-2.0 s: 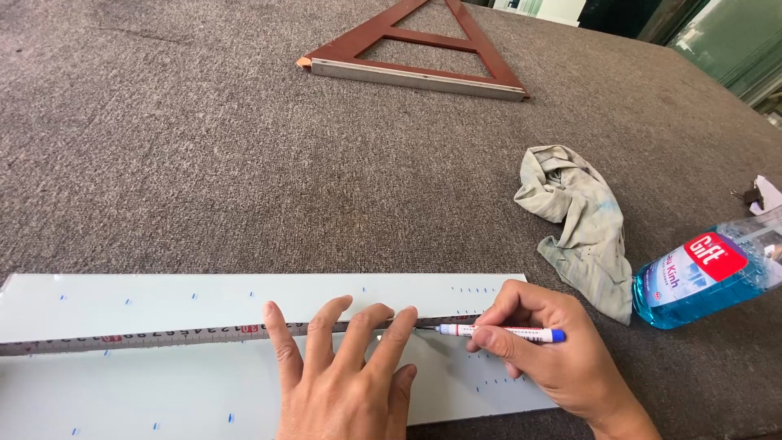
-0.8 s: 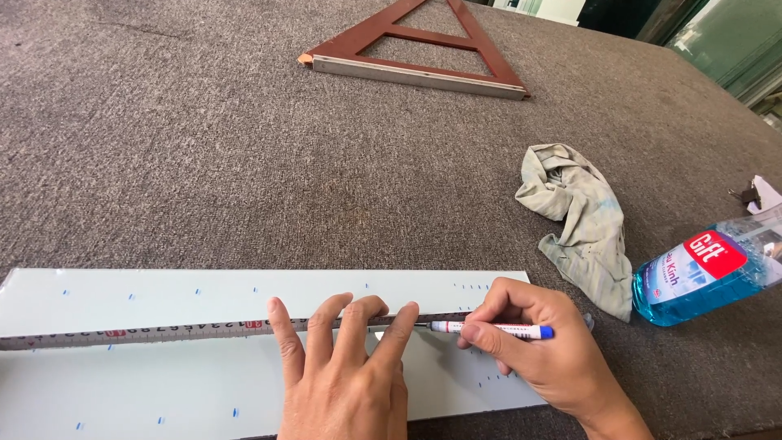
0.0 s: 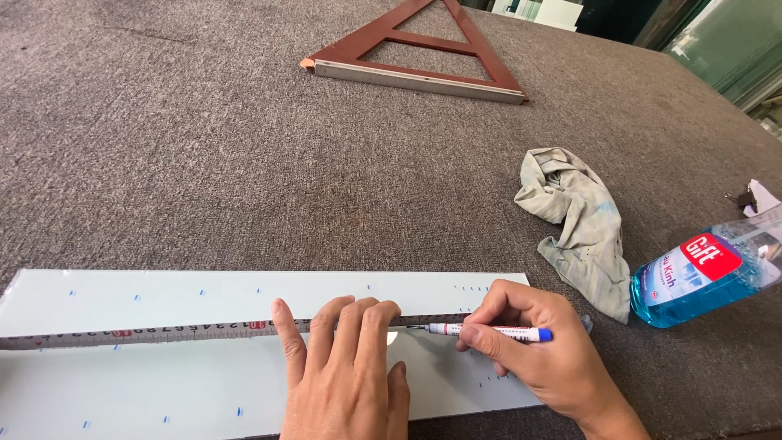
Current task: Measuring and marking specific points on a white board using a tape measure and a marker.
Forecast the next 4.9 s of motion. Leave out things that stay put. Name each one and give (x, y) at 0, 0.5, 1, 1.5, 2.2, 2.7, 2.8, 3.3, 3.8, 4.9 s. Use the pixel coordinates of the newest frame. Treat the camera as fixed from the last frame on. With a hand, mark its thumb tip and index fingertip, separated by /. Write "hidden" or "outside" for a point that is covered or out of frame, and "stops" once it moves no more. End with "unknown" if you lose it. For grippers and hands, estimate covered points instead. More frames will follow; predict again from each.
white marker with blue end: (486, 331) (479, 332) (478, 332) (477, 332) (470, 332) (470, 331) (470, 332) (463, 332) (461, 332) (581, 301)
left hand: (397, 378)/(395, 320) (397, 379)/(393, 324) (398, 378)/(392, 328) (396, 380)/(392, 327) (396, 379)/(393, 325) (398, 380)/(393, 326) (398, 380)/(393, 326) (401, 381)/(392, 322) (401, 382)/(391, 321) (398, 376)/(391, 294)
right hand: (463, 333)/(478, 340) (453, 340)/(471, 336) (455, 339)/(470, 338) (453, 336)/(468, 336) (445, 334)/(461, 339) (446, 334)/(460, 338) (447, 335)/(462, 339) (435, 340)/(453, 337) (433, 340)/(449, 336) (602, 287)/(600, 300)

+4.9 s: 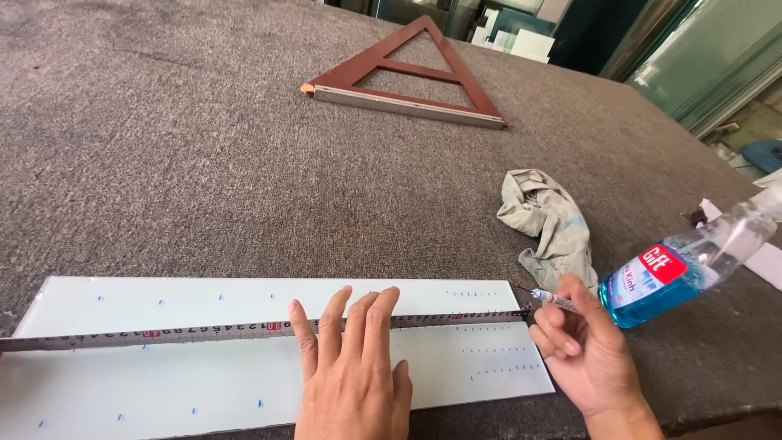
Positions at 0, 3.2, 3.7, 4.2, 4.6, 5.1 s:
white marker with blue end: (557, 302) hidden hidden (513, 294) (560, 314) (560, 308)
orange and black tape measure: (274, 329) (281, 271) (282, 273) (246, 255) (260, 273) (256, 278)
left hand: (398, 373)/(393, 296) (60, 271)/(48, 272) (64, 267)/(50, 272) outside/(7, 278) (34, 282)/(45, 283) (37, 283)/(32, 287)

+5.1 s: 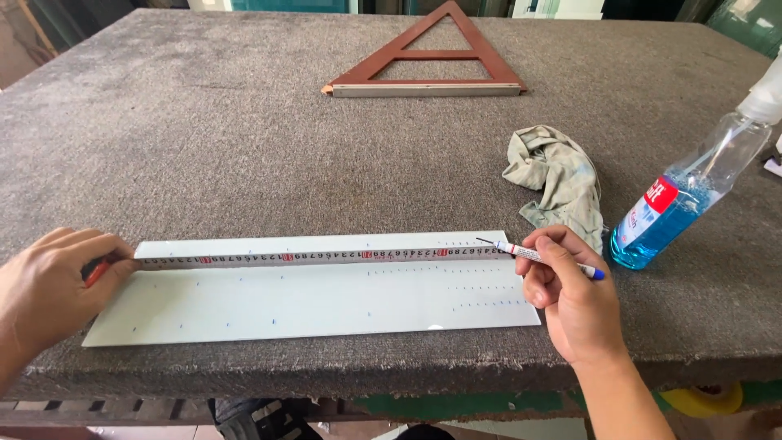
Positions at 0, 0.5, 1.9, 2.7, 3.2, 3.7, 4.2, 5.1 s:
white marker with blue end: (544, 258) (482, 237) (509, 224) (538, 229) (531, 232) (533, 232) (542, 224) (492, 246)
left hand: (131, 263)/(129, 266) (141, 261)/(141, 263) (118, 268)/(113, 268) (74, 270)/(75, 239) (292, 260)/(292, 224) (261, 258)/(252, 259) (249, 263)/(251, 262) (242, 264)/(244, 265)
right hand: (536, 243)/(526, 249) (468, 228)/(460, 238) (475, 253)/(486, 238) (510, 243)/(530, 255) (503, 245)/(522, 254) (503, 250)/(526, 256) (498, 245)/(515, 248) (469, 238)/(491, 251)

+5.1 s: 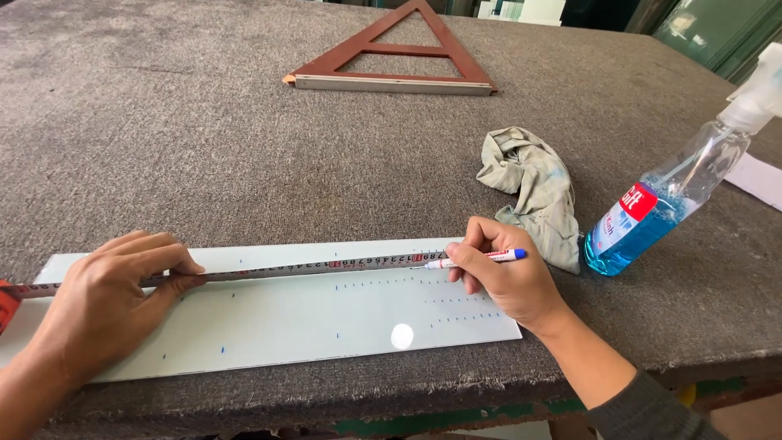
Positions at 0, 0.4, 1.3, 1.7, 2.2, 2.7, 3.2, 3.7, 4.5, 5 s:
white marker with blue end: (474, 259) (471, 259) (471, 258) (461, 261) (460, 260) (460, 260) (457, 257) (452, 260) (449, 257) (441, 261)
right hand: (450, 250)/(473, 265) (448, 249)/(472, 266) (448, 247)/(472, 265) (438, 253)/(462, 268) (438, 252)/(462, 268) (439, 251)/(462, 268) (433, 248)/(458, 265) (431, 252)/(455, 268) (425, 249)/(451, 265) (420, 253)/(444, 269)

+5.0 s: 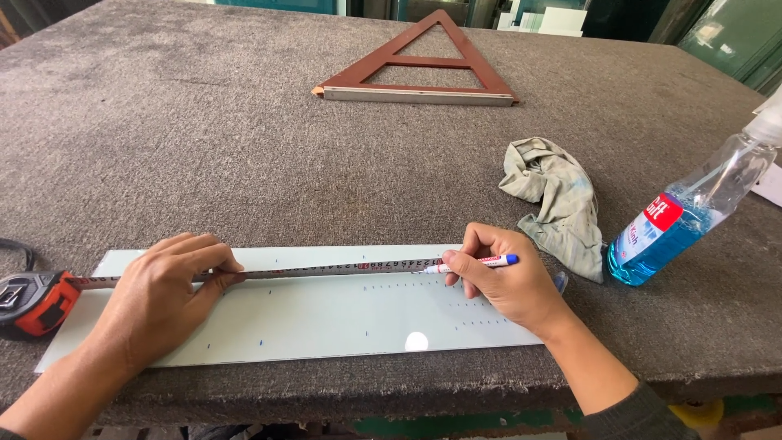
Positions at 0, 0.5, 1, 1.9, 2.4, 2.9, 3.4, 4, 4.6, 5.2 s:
white marker with blue end: (467, 265) (468, 265) (463, 264) (460, 266) (463, 268) (455, 272) (454, 272) (453, 272) (447, 272) (445, 271)
right hand: (446, 257)/(469, 273) (445, 256)/(470, 273) (441, 255)/(467, 273) (436, 259)/(462, 275) (445, 263)/(444, 269) (434, 273)/(447, 281) (433, 273)/(448, 281) (432, 272)/(446, 280) (427, 274)/(438, 279) (425, 275)/(436, 280)

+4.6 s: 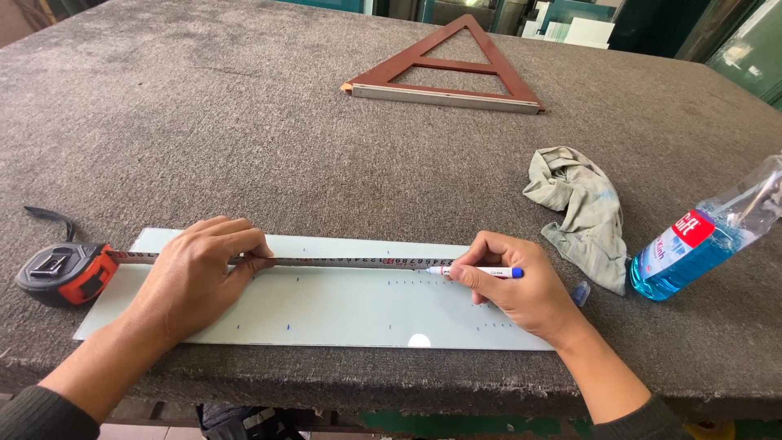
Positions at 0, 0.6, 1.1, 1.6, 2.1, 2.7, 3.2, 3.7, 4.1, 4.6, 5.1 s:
white marker with blue end: (472, 271) (470, 271) (462, 268) (461, 269) (462, 268) (455, 272) (455, 272) (451, 269) (445, 269) (446, 269) (476, 253)
right hand: (452, 273)/(462, 278) (450, 273)/(460, 279) (440, 267)/(445, 269) (441, 268)/(445, 271) (440, 267)/(444, 270) (434, 274)/(439, 271) (432, 275)/(437, 272) (429, 268)/(434, 268) (425, 268)/(431, 271) (424, 268)/(431, 271) (465, 244)/(467, 253)

